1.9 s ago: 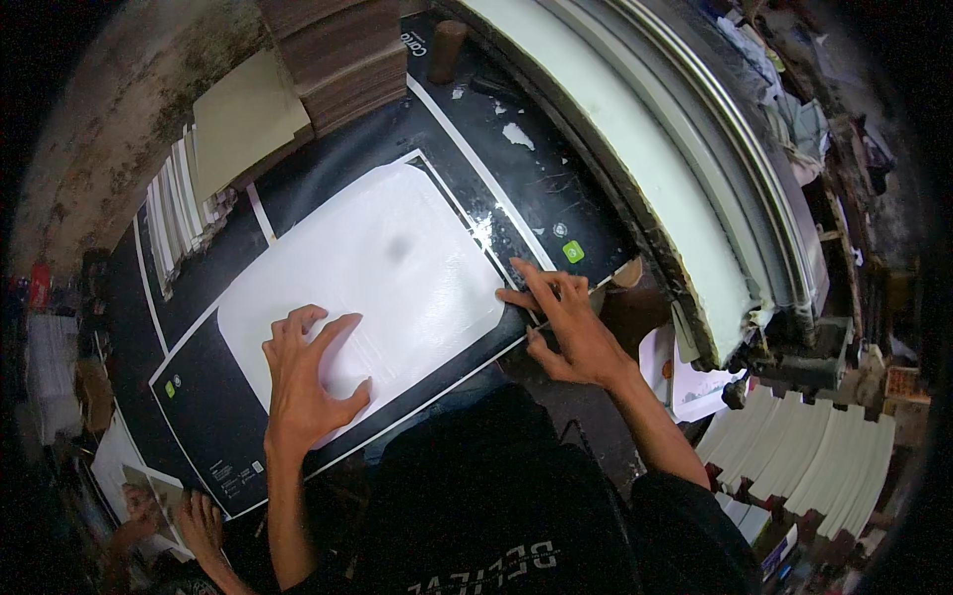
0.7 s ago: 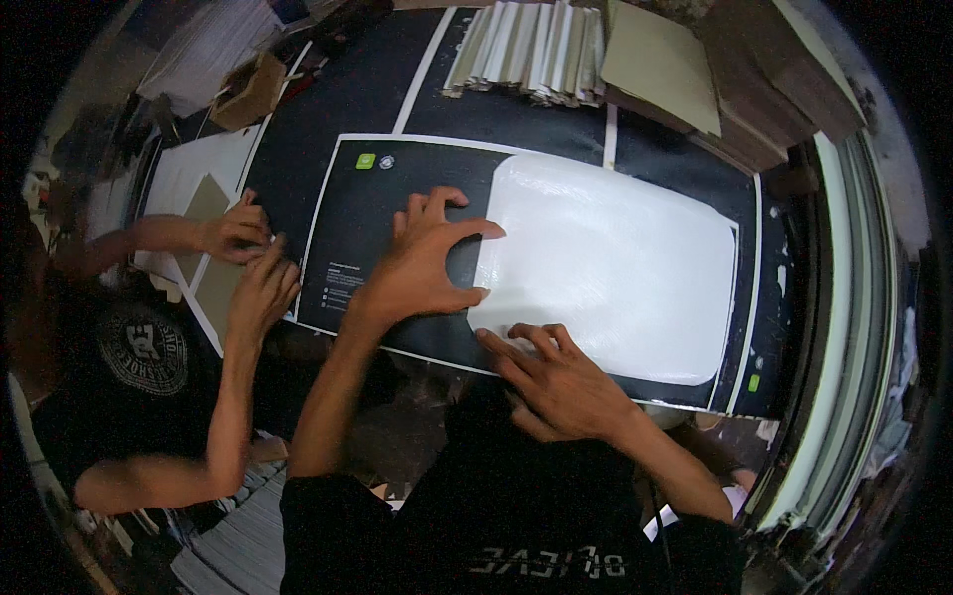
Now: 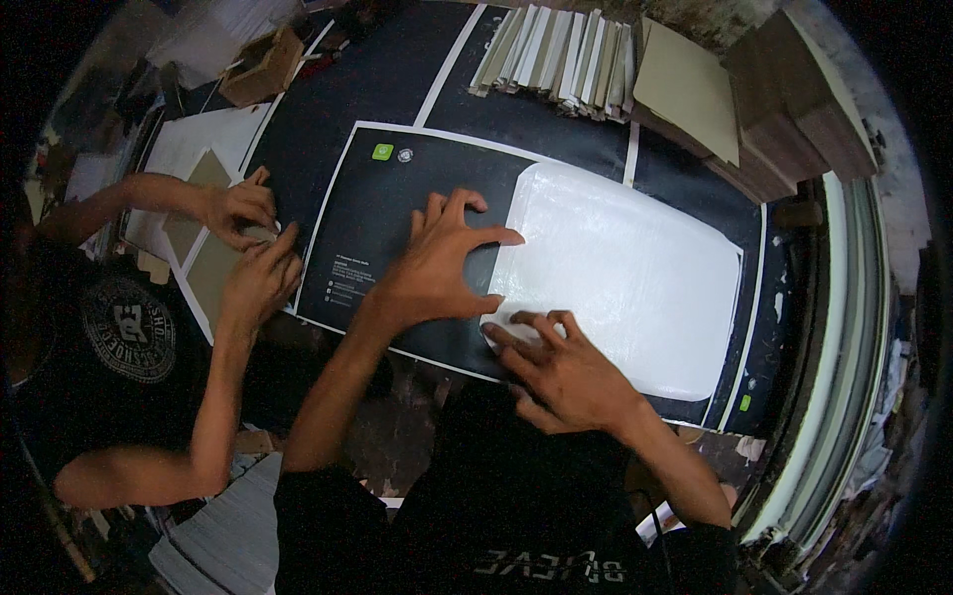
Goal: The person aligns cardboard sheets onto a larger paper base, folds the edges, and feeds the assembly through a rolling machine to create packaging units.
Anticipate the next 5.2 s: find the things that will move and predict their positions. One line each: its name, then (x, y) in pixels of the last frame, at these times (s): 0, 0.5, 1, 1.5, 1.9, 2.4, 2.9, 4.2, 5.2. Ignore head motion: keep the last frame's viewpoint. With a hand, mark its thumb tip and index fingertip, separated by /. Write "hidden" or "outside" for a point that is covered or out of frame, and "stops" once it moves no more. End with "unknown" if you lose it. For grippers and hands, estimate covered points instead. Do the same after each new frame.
grey cardboard panel: (688, 89) (688, 89) (688, 89) (688, 89) (688, 89) (684, 85) (640, 190) (575, 265) (573, 267)
left hand: (489, 305)/(511, 243) (498, 315)/(519, 252) (487, 312)/(507, 249) (602, 342)/(656, 277) (601, 341)/(658, 277) (608, 344)/(650, 283) (534, 220)/(507, 181) (546, 336)/(506, 246) (537, 336)/(507, 249)
right hand: (518, 399)/(508, 353) (558, 241)/(563, 174) (561, 256)/(574, 180) (709, 310)/(733, 274) (712, 236)/(754, 184) (699, 157)/(700, 106) (783, 216)/(821, 185) (610, 334)/(620, 326) (609, 334)/(620, 326)

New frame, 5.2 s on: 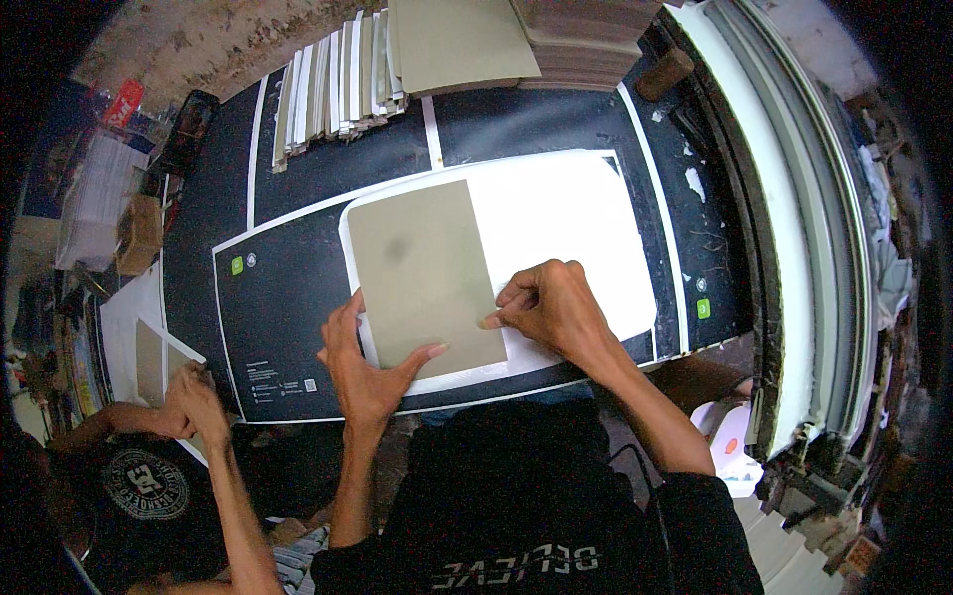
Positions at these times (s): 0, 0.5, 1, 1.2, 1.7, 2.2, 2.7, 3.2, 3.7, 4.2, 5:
left hand: (433, 352)/(362, 293) (438, 328)/(367, 260) unknown

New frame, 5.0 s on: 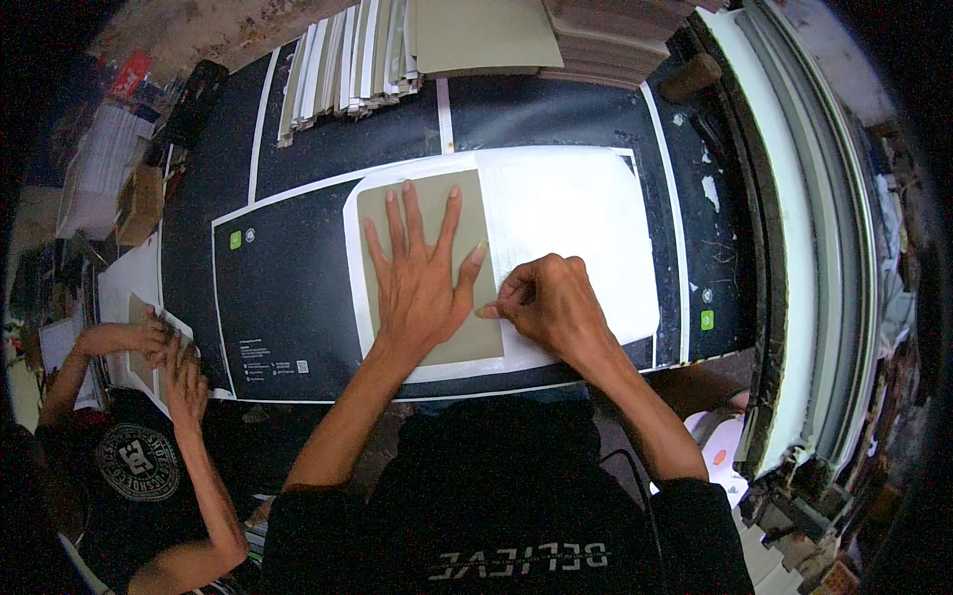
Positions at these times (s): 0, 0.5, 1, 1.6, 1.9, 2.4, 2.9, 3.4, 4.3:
grey cardboard panel: (482, 30) (482, 30) (440, 7) (567, 234) (580, 248) stops
right hand: (499, 307)/(509, 300) (499, 304)/(509, 302) (530, 287)/(532, 265) (630, 286)/(637, 270) (636, 299)/(649, 280) (635, 301)/(646, 286) (636, 305)/(647, 292) (634, 299)/(648, 290) (620, 301)/(654, 269)

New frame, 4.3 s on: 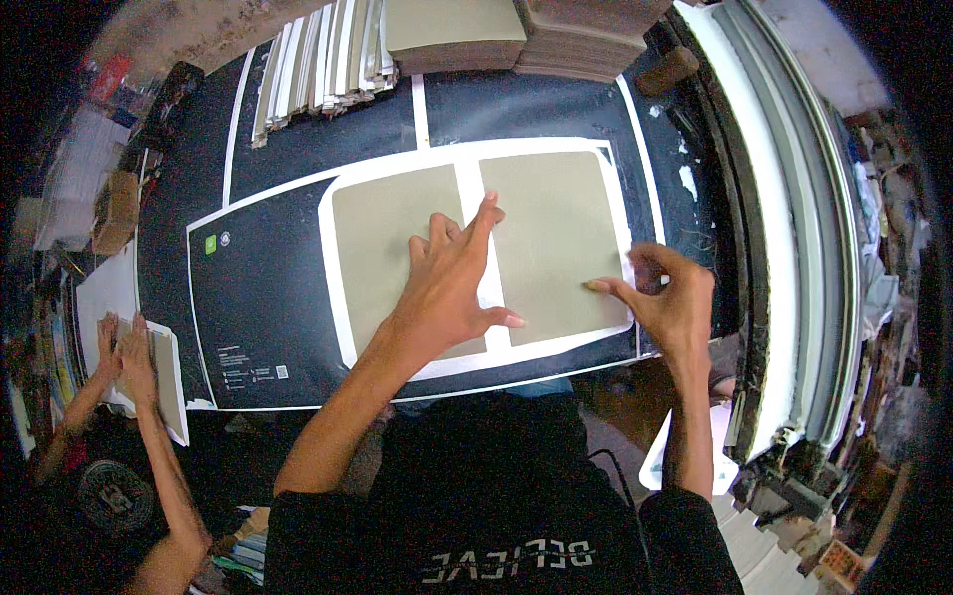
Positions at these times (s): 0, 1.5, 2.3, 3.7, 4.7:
narrow white spine strip: hidden hidden (268, 93) (481, 262) (481, 264)
left hand: (515, 324)/(494, 206) (514, 306)/(505, 217) (270, 132)/(251, 137) (488, 268)/(480, 195) (484, 260)/(477, 191)
right hand: (602, 293)/(634, 261) (604, 317)/(601, 191) (603, 309)/(584, 197) (502, 330)/(506, 321) (498, 325)/(499, 318)

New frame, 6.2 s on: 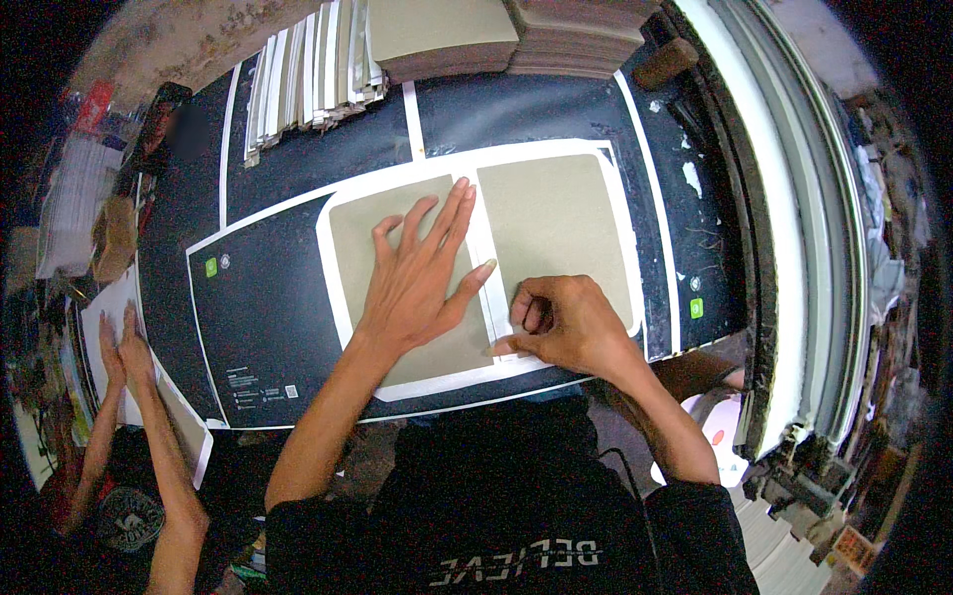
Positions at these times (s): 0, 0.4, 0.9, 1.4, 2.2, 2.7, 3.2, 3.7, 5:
white paper cover sheet: (482, 265) (482, 265) (482, 265) (482, 265) (482, 265) (482, 265) (482, 265) (539, 258) (543, 266)
grey cardboard panel: (408, 280) (408, 280) (408, 280) (408, 280) (408, 280) (408, 280) (408, 280) (460, 267) (460, 273)
grey cardboard panel: (557, 247) (557, 247) (557, 247) (557, 247) (557, 247) (557, 247) (557, 247) (601, 252) (615, 264)
narrow white spine strip: (484, 271) (484, 272) (482, 268) (486, 267) (486, 267) (486, 267) (486, 267) (540, 257) (543, 268)
left hand: (484, 266)/(470, 192) (485, 271)/(472, 193) (483, 270)/(469, 194) (487, 272)/(472, 193) (499, 268)/(472, 194) (488, 264)/(463, 195) (241, 312)/(265, 346) (275, 327)/(292, 337) (331, 204)/(307, 165)
right hand: (508, 342)/(531, 326) (517, 339)/(530, 322) (514, 345)/(532, 326) (510, 348)/(531, 324) (512, 345)/(540, 322) (512, 343)/(537, 318) (551, 290)/(519, 237) (529, 259)/(538, 191) (396, 423)/(411, 395)

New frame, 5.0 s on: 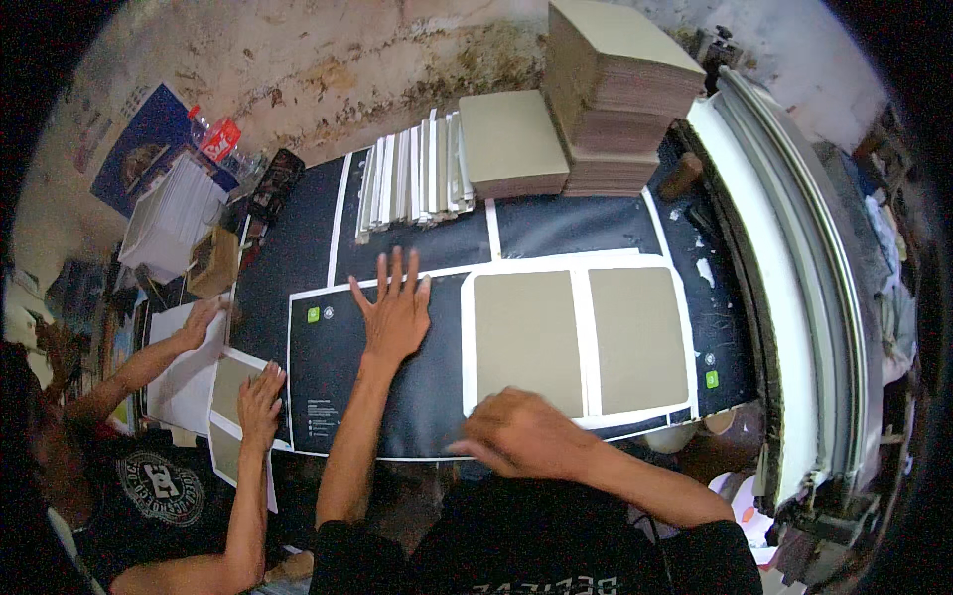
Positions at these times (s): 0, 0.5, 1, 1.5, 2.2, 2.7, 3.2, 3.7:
white paper cover sheet: (587, 342) (569, 351) (504, 364) stops
grey cardboard panel: (526, 345) (510, 353) (458, 368) stops
grey cardboard panel: (639, 339) (637, 340) (580, 352) stops
narrow white spine strip: (587, 344) (569, 351) (520, 358) stops
left hand: (425, 288)/(408, 253) (527, 322)/(516, 331) (453, 334)/(458, 361) (576, 306)/(580, 282) (581, 312)/(586, 268) (584, 284)/(591, 260) (582, 279)/(596, 254) (577, 276)/(584, 248)
right hand: (462, 454)/(477, 437) (564, 401)/(585, 338) (518, 395)/(515, 369) (544, 432)/(562, 355) (609, 293)/(611, 273) (600, 282)/(598, 270) (596, 283)/(593, 275) (592, 277)/(592, 273)

